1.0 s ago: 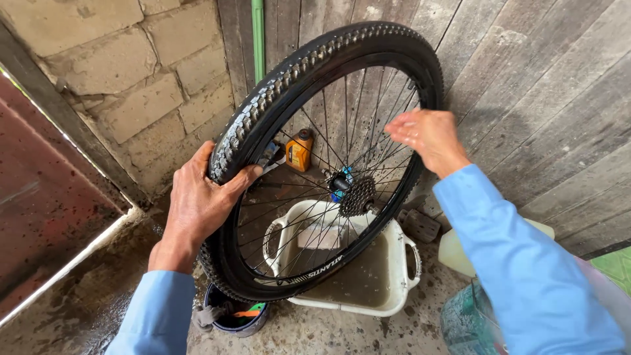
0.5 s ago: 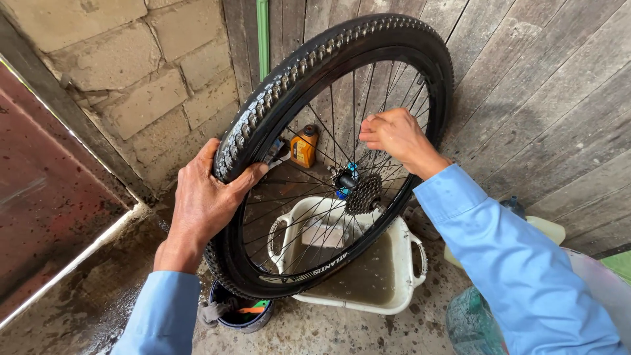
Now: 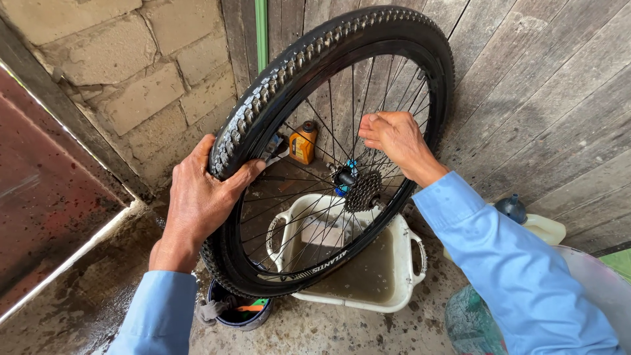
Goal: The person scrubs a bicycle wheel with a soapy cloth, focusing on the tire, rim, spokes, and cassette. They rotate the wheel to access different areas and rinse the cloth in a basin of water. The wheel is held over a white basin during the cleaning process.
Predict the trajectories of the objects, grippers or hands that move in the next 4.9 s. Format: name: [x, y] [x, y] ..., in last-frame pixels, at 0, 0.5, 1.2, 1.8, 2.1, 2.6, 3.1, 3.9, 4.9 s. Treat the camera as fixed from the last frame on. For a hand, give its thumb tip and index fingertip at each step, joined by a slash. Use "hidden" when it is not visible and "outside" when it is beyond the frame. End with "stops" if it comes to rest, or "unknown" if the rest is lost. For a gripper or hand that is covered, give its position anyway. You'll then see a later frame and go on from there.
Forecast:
black bicycle wheel with knobby tire: [333, 160] [329, 161] [339, 166] [364, 173] [386, 178] [390, 169] [373, 170] [366, 182] [358, 178]
left hand: [260, 164]/[235, 159] [244, 165]/[211, 169] [243, 181]/[217, 187] [298, 216]/[257, 222] [312, 243]/[273, 233] [297, 273]/[268, 267] [271, 270]/[246, 255] [248, 293]/[228, 282] [294, 315]/[290, 300]
right hand: [374, 117]/[365, 119] [428, 156]/[415, 159] [402, 146]/[402, 135] [423, 123]/[419, 121] [445, 124]/[433, 131] [457, 115]/[442, 125] [447, 141]/[438, 136] [371, 245]/[366, 242] [361, 173]/[401, 126]

